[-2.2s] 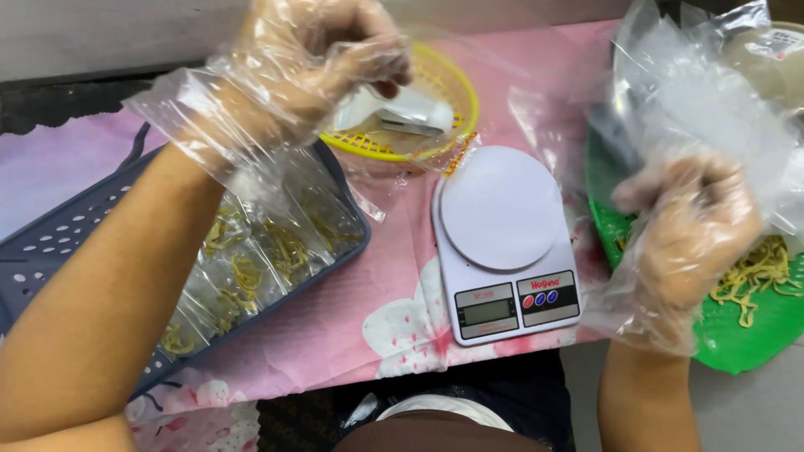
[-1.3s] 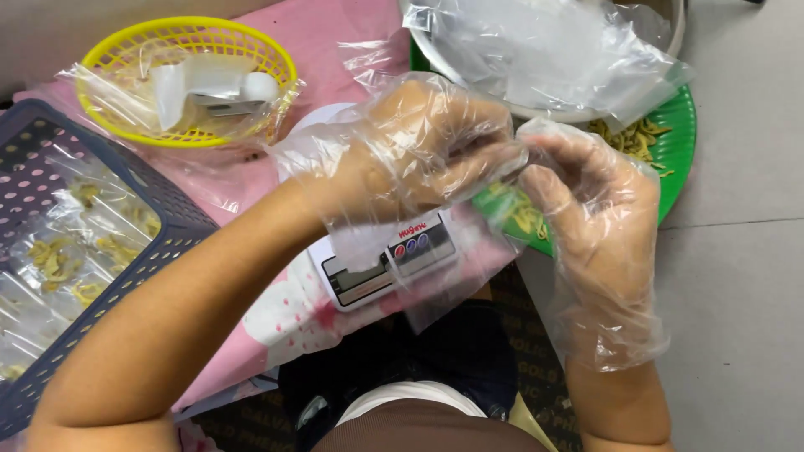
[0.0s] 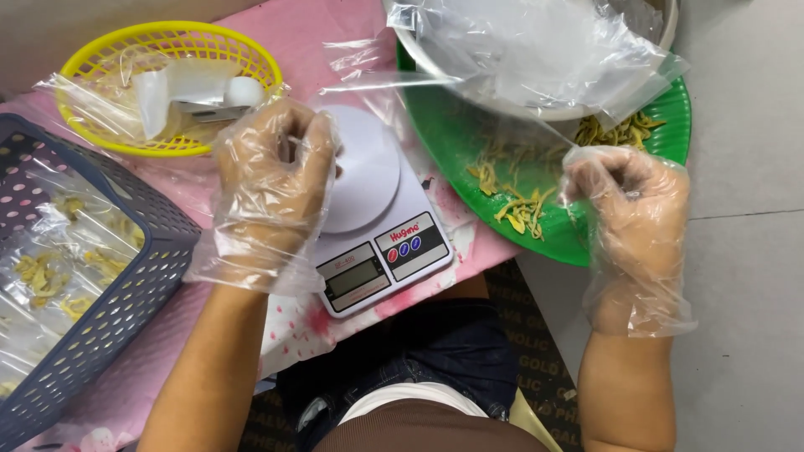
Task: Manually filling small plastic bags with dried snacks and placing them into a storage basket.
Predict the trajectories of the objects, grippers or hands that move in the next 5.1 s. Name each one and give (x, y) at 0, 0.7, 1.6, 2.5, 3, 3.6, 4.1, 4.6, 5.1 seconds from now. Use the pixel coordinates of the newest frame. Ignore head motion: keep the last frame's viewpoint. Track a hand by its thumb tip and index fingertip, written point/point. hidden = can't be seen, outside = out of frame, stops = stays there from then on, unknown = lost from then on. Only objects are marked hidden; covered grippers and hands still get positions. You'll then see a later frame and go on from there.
small clear plastic bag: (471, 132) (530, 214) (523, 207) (525, 208) (527, 194) (505, 209) (497, 209) (494, 210) (504, 205)
left hand: (324, 115)/(325, 147) (560, 169)/(550, 180) (546, 162)/(527, 170) (548, 160)/(504, 186) (548, 140)/(509, 155) (520, 165)/(513, 178) (510, 158)/(502, 167) (502, 165)/(500, 172) (517, 162)/(509, 178)
right hand: (576, 161)/(571, 184) (561, 184)/(578, 229) (566, 183)/(557, 209) (543, 183)/(554, 216) (538, 176)/(552, 194) (498, 186)/(526, 204) (489, 183)/(518, 203) (484, 190)/(514, 205) (508, 191)/(518, 188)

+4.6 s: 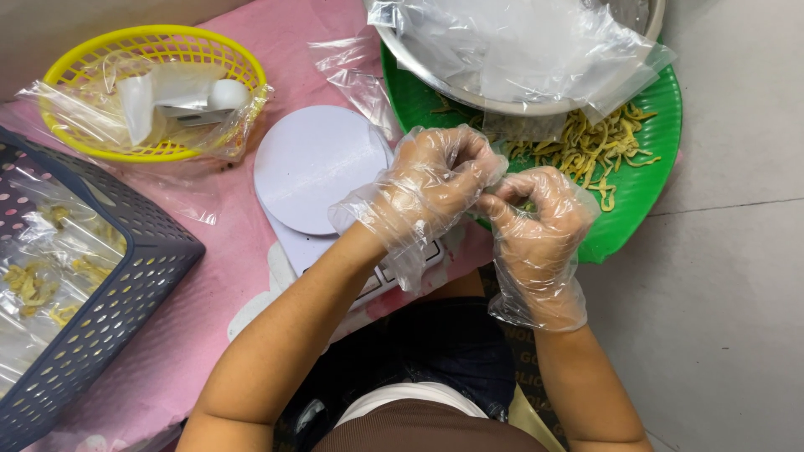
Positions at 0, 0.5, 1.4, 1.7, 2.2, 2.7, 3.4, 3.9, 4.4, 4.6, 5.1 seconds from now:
small clear plastic bag: (480, 207) (489, 202) (497, 195) (506, 187) (503, 187) (505, 188) (508, 192) (509, 192) (506, 190) (503, 190) (494, 187)
pinch of dried yellow snack strips: hidden hidden (522, 212) (522, 212) (533, 190) (549, 163) (521, 180) (522, 171) (515, 166) (510, 169) hidden
left hand: (487, 162)/(485, 169) (500, 159)/(493, 175) (497, 162)/(484, 174) (497, 163)/(483, 178) (494, 165)/(478, 179) (492, 165)/(480, 185) (504, 170)/(492, 187) (502, 168)/(491, 186) (495, 164)/(486, 182) (494, 162)/(490, 180) (490, 156)/(484, 171)
right hand: (468, 188)/(500, 201) (492, 188)/(504, 185) (526, 175)/(518, 174) (542, 175)/(538, 164) (526, 197)/(531, 182) (564, 179)/(566, 173) (535, 182)/(521, 168) (529, 171)/(532, 164) (512, 159)/(527, 155) (506, 164)/(517, 157) (522, 188)/(530, 169)

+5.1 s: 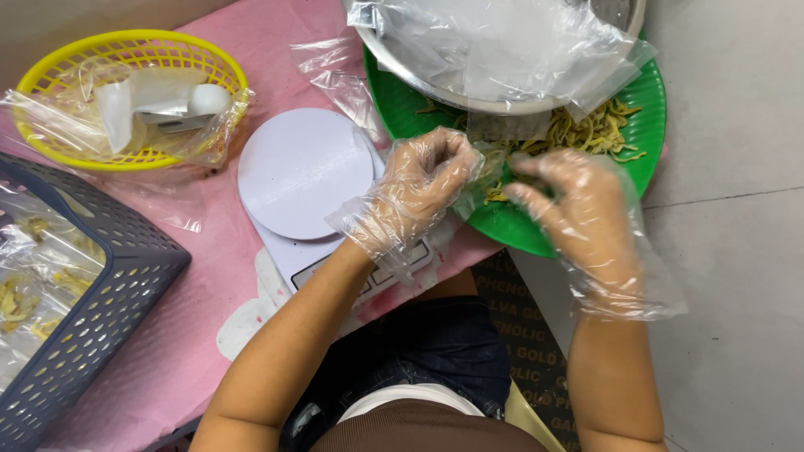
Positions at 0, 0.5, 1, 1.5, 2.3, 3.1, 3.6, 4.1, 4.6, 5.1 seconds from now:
small clear plastic bag: (477, 188) (475, 191) (477, 195) (475, 193) (475, 189) (473, 192) (469, 193) (475, 179) (483, 180) (496, 184)
pinch of curled yellow snack strips: (499, 193) (514, 169) (494, 169) (493, 163) (490, 171) (495, 162) hidden hidden hidden hidden
left hand: (472, 157)/(467, 173) (472, 161)/(469, 169) (478, 165)/(473, 174) (478, 162)/(470, 171) (479, 155)/(474, 164) (480, 154)/(474, 165) (486, 151)/(479, 165) (478, 141)/(465, 123) (462, 151)/(461, 166) (492, 197)/(503, 183)
right hand: (506, 189)/(514, 169) (524, 173)/(525, 161) (503, 157)/(499, 148) (493, 152)/(497, 147) (499, 156)/(485, 132) (500, 158)/(513, 150) (478, 170)/(468, 162) (499, 168)/(494, 161) (518, 171)/(534, 180) (521, 181)/(537, 171)

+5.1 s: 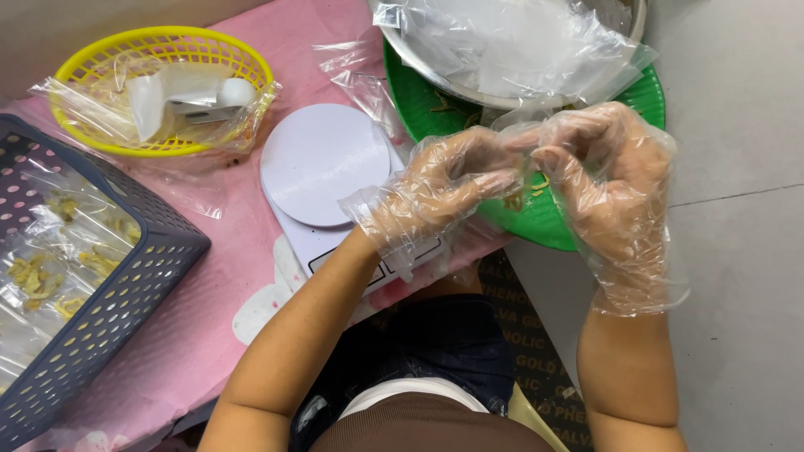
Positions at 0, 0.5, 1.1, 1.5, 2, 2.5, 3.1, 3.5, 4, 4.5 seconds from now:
small clear plastic bag: (515, 163) (510, 158) (522, 148) (505, 156) (499, 166) (485, 177) (487, 166) (483, 168) (487, 172) (478, 160)
left hand: (510, 176)/(519, 166) (507, 193)/(517, 170) (496, 153)/(516, 161) (492, 137)/(508, 125) (509, 129)/(512, 139) (509, 114)/(505, 133) (500, 89)/(494, 109) (494, 78)/(487, 101) (503, 114)/(497, 121) (478, 83)/(473, 99)
right hand: (542, 155)/(554, 150) (539, 148)/(565, 141) (625, 102)/(638, 73) (528, 131)/(532, 136) (528, 133)/(510, 145) (504, 163)/(492, 159) (489, 181)/(463, 191) (501, 179)/(447, 170) (510, 161)/(483, 131) (486, 179)/(490, 177)

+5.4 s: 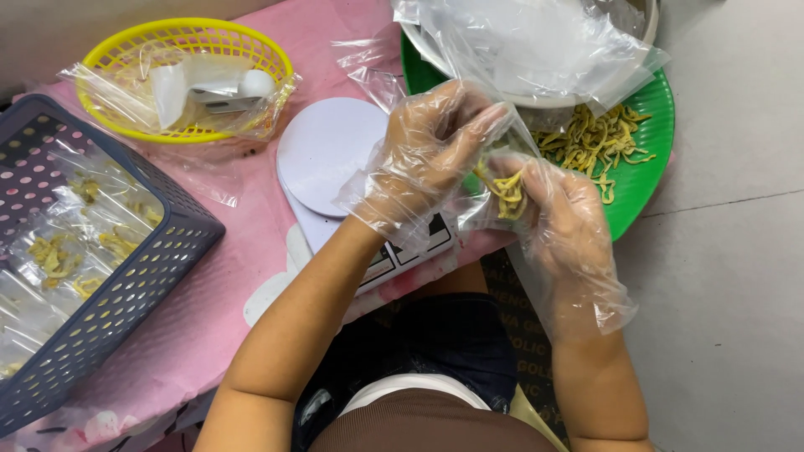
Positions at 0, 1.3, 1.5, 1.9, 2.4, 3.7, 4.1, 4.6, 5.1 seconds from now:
small clear plastic bag: (505, 157) (511, 150) (519, 150) (510, 157) (501, 183) (514, 180) (513, 206) (510, 196) (505, 191)
left hand: (504, 113)/(499, 131) (500, 144)/(495, 172) (510, 158)/(504, 168) (513, 154)/(500, 174) (518, 179)/(529, 108) (534, 168)/(539, 93) (485, 185)/(507, 178) (494, 192)/(497, 201) (473, 182)/(497, 209)
right hand: (522, 167)/(496, 159) (536, 152)/(506, 158) (553, 148)/(526, 140) (524, 162)/(498, 161) (499, 212)/(477, 204) (568, 204)/(508, 170) (589, 198)/(518, 167) (604, 143)/(550, 120) (598, 149)/(567, 119)

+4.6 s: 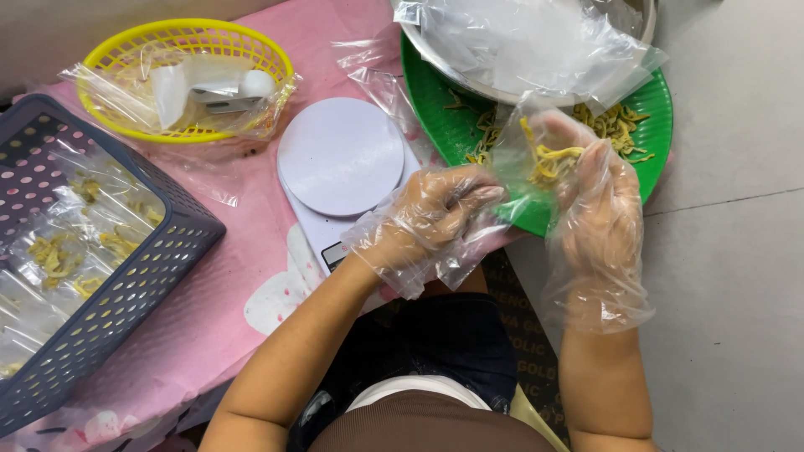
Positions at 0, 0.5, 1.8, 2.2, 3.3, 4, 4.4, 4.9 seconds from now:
small clear plastic bag: (509, 195) (505, 190) (492, 213) (489, 209) (488, 224) (487, 226) (488, 217) (484, 209)
left hand: (493, 191)/(496, 200) (472, 180)/(496, 208) (497, 167)/(481, 187) (489, 157)/(480, 173) (495, 153)/(476, 172) (493, 147)/(480, 146) (493, 149)/(485, 140) (495, 151)/(487, 157)
right hand: (602, 141)/(549, 119) (596, 147)/(565, 118) (551, 156)/(536, 142) (545, 165)/(546, 138) (531, 148)/(517, 155) (497, 161)/(502, 176) (500, 151)/(503, 171) (492, 155)/(492, 149)

